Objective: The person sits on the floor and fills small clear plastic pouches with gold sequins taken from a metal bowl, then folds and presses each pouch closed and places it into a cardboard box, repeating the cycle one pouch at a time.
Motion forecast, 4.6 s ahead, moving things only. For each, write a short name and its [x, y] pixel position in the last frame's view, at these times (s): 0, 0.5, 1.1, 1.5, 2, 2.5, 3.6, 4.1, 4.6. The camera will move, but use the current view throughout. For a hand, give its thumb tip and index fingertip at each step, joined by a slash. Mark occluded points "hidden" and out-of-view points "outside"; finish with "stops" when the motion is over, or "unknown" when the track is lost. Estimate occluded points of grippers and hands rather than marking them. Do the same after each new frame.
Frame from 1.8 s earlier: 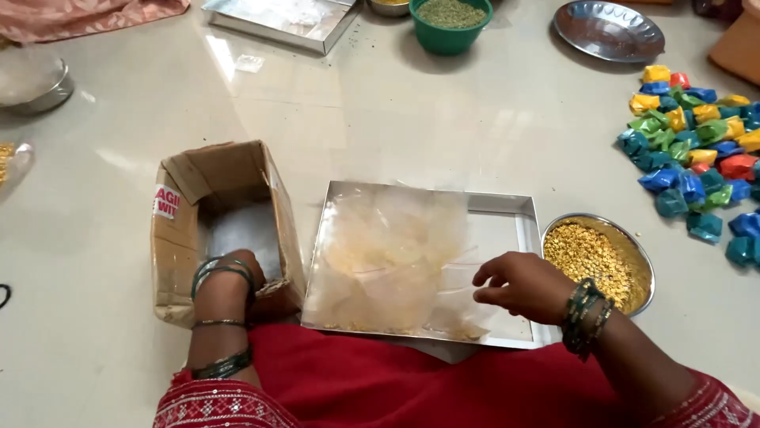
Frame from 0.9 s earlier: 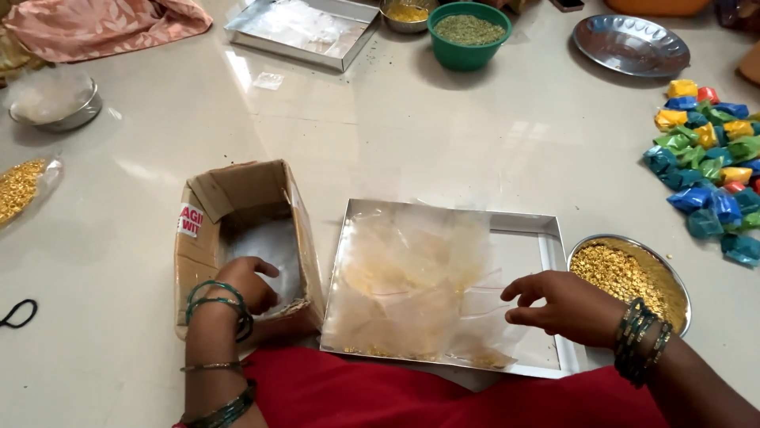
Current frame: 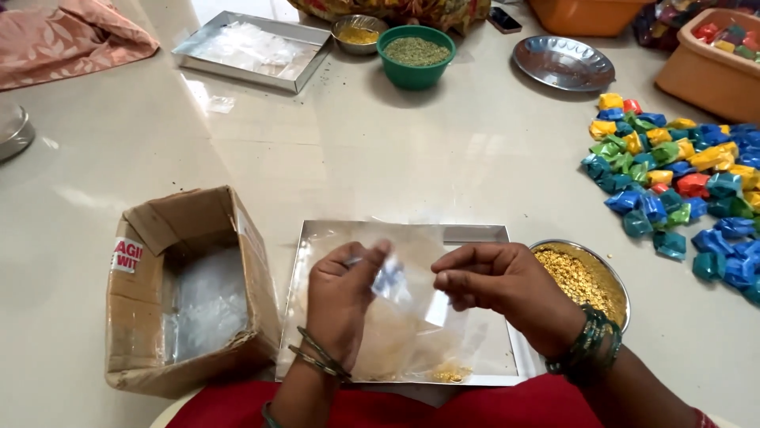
small clear plastic pouch: [412, 291] [413, 288] [414, 270] [431, 282] [427, 295] [426, 295] [417, 295] [437, 297] [446, 292]
small clear plastic pouch: [394, 283] [406, 276] [402, 262] [361, 254] [389, 311] [397, 321] hidden hidden hidden
left hand: [393, 250]/[377, 280] [375, 248]/[393, 252] [415, 270]/[417, 270] [350, 261]/[347, 227] [414, 269]/[416, 254] [423, 281]/[427, 273] [427, 289]/[421, 287] [431, 301]/[422, 301] [444, 299]/[435, 295]
right hand: [449, 275]/[436, 274] [435, 288]/[431, 295] [444, 280]/[436, 297] [457, 271]/[446, 275] [448, 277]/[436, 281] [449, 282]/[440, 284] [567, 253]/[562, 251] [462, 286]/[457, 285] [460, 268]/[451, 274]

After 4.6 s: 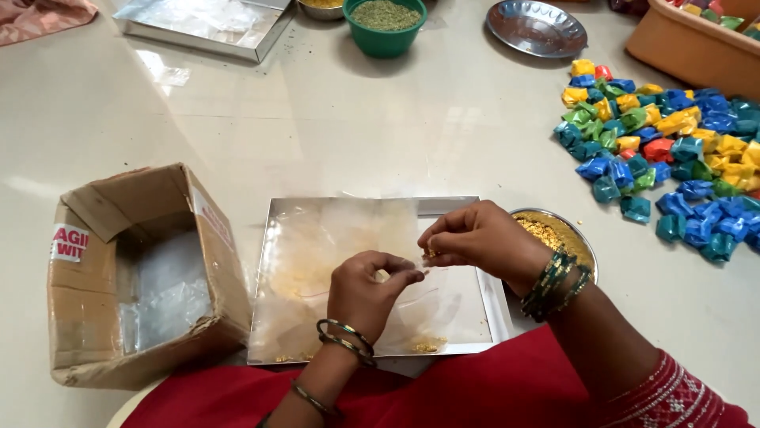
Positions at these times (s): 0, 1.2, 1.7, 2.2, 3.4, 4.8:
small clear plastic pouch: [418, 266] [426, 248] [424, 246] [421, 247] [402, 329] [413, 329]
small clear plastic pouch: hidden hidden hidden hidden [351, 291] [396, 262]
left hand: [416, 273]/[407, 270] [404, 260]/[409, 250] [402, 264]/[404, 261] [393, 256]/[396, 256] [357, 248]/[357, 256] [368, 244]/[375, 240]
right hand: [432, 241]/[423, 249] [438, 232]/[432, 229] [436, 226]/[431, 220] [426, 239]/[422, 240] [413, 349]/[413, 346] [418, 236]/[414, 238]

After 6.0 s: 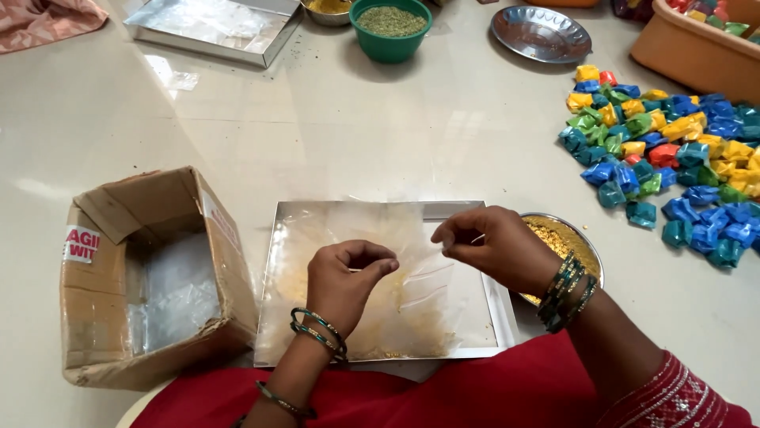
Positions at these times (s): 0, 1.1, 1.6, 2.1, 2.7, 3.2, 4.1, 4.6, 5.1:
small clear plastic pouch: [416, 259] [387, 258] [408, 259] [410, 256] [419, 261] [421, 260] [427, 259] [427, 259] [431, 250]
left hand: [393, 261]/[393, 258] [384, 255]/[371, 260] [401, 263]/[389, 268] [409, 269]/[384, 269] [416, 279]/[389, 278] [414, 277]/[391, 278] [403, 261]/[403, 253] [403, 270]/[403, 247] [389, 258]/[393, 255]
right hand: [445, 248]/[440, 242] [544, 250]/[541, 244] [588, 245]/[587, 241] [547, 222]/[541, 218] [439, 251]/[431, 237] [441, 250]/[429, 234] [541, 243]/[539, 241] [430, 244]/[425, 246] [442, 235]/[438, 240]

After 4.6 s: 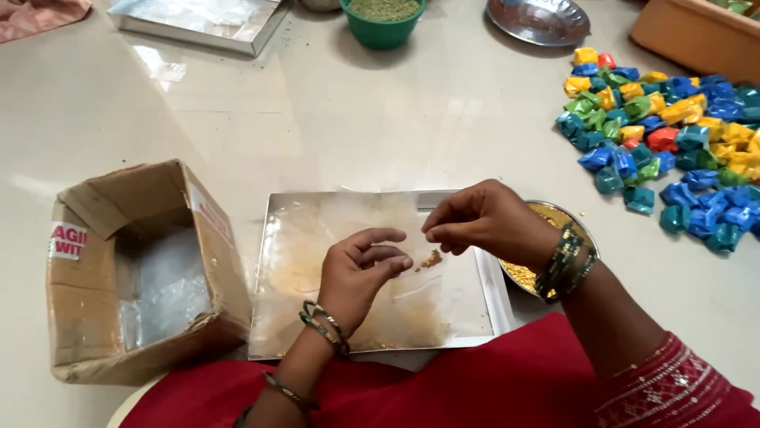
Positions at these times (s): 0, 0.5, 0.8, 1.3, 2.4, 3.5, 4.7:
small clear plastic pouch: [427, 250] [432, 241] [431, 255] [416, 322] stops
small clear plastic pouch: hidden hidden hidden hidden hidden [385, 222] [378, 247]
left hand: [404, 261]/[404, 238] [390, 249]/[393, 247] [388, 244]/[397, 244] [346, 220]/[354, 220] [206, 295]/[185, 264] [371, 234]/[347, 187] [370, 230]/[383, 249]
right hand: [431, 235]/[426, 237] [443, 226]/[439, 230] [431, 242]/[428, 238] [421, 340]/[423, 337] [431, 294]/[436, 283] [413, 221]/[401, 201] [538, 226]/[537, 222]

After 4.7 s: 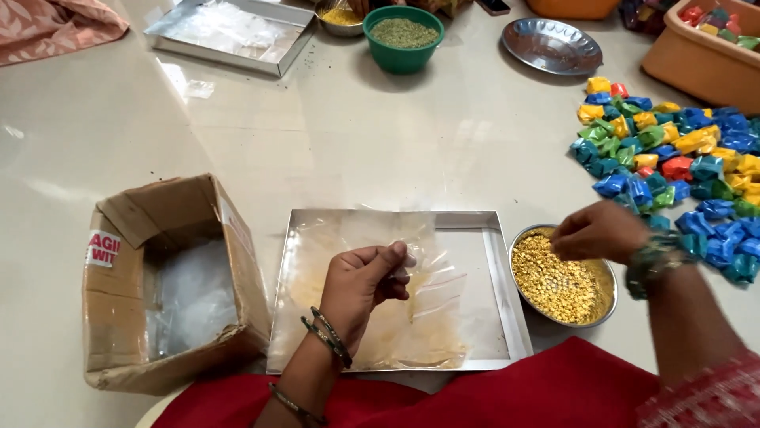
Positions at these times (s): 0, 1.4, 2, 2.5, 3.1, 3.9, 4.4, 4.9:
small clear plastic pouch: [404, 262] [442, 278] [455, 259] [485, 241] [435, 344] stops
left hand: [397, 245]/[408, 264] [426, 266]/[437, 292] [423, 268]/[428, 268] [410, 267]/[412, 268] [400, 291]/[401, 289] [416, 401]/[424, 367] [221, 317]/[197, 268] [233, 316]/[229, 303]
right hand: [557, 246]/[556, 242] [460, 284]/[450, 267] [482, 254]/[478, 249] [503, 234]/[499, 228] [442, 344]/[442, 346] [448, 331]/[452, 322] [454, 314]/[463, 313] [450, 310]/[459, 310]

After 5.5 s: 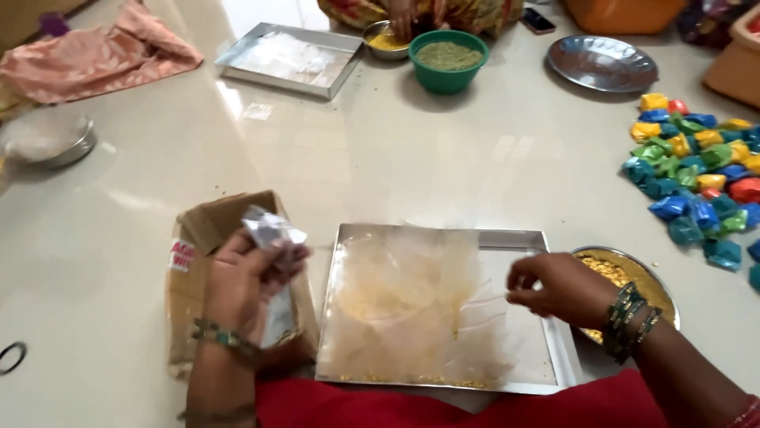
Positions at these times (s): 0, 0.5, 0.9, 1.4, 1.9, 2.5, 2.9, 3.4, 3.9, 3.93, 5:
small clear plastic pouch: [273, 233] [458, 255] [454, 270] [430, 282] [441, 279] [462, 293] [461, 292] [482, 291] [479, 290] [479, 290] [474, 294]
left hand: [278, 240]/[278, 224] [424, 246]/[445, 239] [454, 286]/[455, 291] [433, 271]/[437, 289] [443, 272]/[457, 285] [464, 285]/[474, 294] [466, 283]/[481, 292] [473, 287]/[489, 278] [467, 286]/[477, 278] [466, 286]/[477, 277] [455, 310]/[457, 312]
right hand: [503, 296]/[515, 296] [478, 263]/[470, 267] [485, 265]/[473, 250] [586, 326]/[571, 313] [599, 264]/[597, 261] [488, 286]/[480, 284] [489, 278]/[475, 273] [493, 284]/[471, 267] [491, 278]/[479, 246] [491, 277]/[481, 246] [489, 279]/[493, 283]

